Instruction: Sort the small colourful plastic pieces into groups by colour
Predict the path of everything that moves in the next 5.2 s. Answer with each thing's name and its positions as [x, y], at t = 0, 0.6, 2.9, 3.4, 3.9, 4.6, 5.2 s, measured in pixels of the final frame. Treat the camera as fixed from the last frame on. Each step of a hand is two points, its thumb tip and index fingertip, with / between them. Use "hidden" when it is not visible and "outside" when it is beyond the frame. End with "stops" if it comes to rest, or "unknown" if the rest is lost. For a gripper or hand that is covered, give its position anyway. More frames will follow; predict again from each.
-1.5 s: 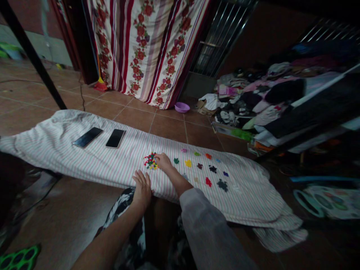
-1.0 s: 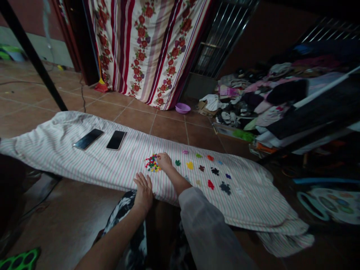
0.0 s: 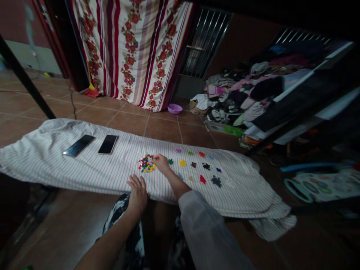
left hand: [146, 192]/[141, 177] [145, 192]/[141, 178] [180, 228]/[183, 218] unknown
right hand: [154, 160]/[153, 159] [180, 167]/[176, 163] [194, 183]/[191, 180] [184, 187]/[181, 185] [167, 184]/[162, 183] [159, 171]/[155, 164] [159, 169]/[151, 165]

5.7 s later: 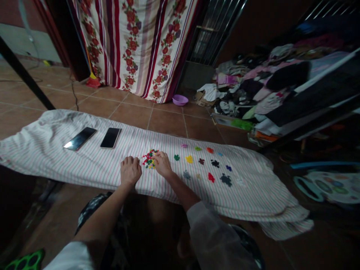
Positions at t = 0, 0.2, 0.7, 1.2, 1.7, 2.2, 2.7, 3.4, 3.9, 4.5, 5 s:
small green plastic piece: hidden hidden [150, 159] [169, 157] [179, 153] [175, 155] [174, 154] hidden hidden hidden hidden
small green plastic piece: hidden hidden hidden hidden hidden hidden hidden hidden hidden [151, 159] [174, 150]
right hand: [154, 160]/[150, 159] [150, 161]/[149, 162] [151, 161]/[150, 160] [169, 159]/[167, 157] [182, 155]/[176, 153] [179, 156]/[174, 155] [178, 158]/[170, 153] [172, 155]/[166, 154] [150, 164]/[147, 164] [152, 160]/[150, 161] [176, 152]/[171, 151]

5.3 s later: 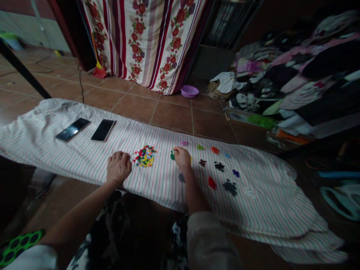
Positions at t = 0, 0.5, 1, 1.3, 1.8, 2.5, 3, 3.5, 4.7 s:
small green plastic piece: hidden hidden hidden hidden hidden [145, 152] [151, 151] [171, 151] hidden
right hand: [177, 152]/[173, 150] [178, 151]/[174, 150] [173, 149]/[170, 147] [155, 153]/[152, 152] [145, 154]/[141, 150] [145, 153]/[143, 152] [150, 152]/[148, 150] [169, 148]/[166, 146] [172, 149]/[168, 148]

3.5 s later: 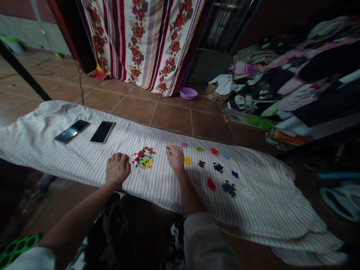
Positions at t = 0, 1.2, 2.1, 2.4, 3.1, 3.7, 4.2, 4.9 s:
small green plastic piece: hidden hidden hidden [144, 155] [154, 152] [173, 152] [173, 153] hidden
right hand: [168, 149]/[165, 147] [171, 151]/[167, 149] [143, 157]/[140, 156] [143, 157]/[142, 157] [155, 153]/[153, 153] [174, 151]/[172, 151] [175, 153]/[173, 153] [160, 153]/[155, 152]

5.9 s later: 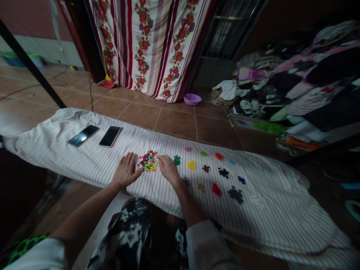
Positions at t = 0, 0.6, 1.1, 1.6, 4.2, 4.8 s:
right hand: [160, 161]/[155, 158] [154, 173]/[152, 170] [154, 171]/[152, 170] [158, 171]/[154, 170] [227, 161]/[222, 157] [164, 157]/[158, 156]

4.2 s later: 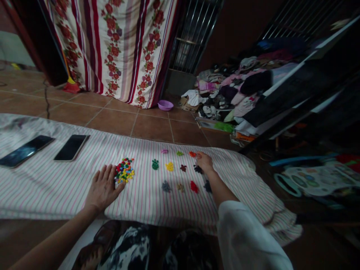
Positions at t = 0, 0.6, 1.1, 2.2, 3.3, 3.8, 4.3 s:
small yellow plastic piece: hidden hidden hidden [124, 161] [130, 160] [141, 159] [170, 163]
right hand: [199, 157]/[195, 154] [141, 163]/[134, 162] [131, 162]/[125, 162] [126, 161]/[124, 162] [129, 164]/[128, 162] [142, 162]/[140, 160] [172, 165]/[168, 164]

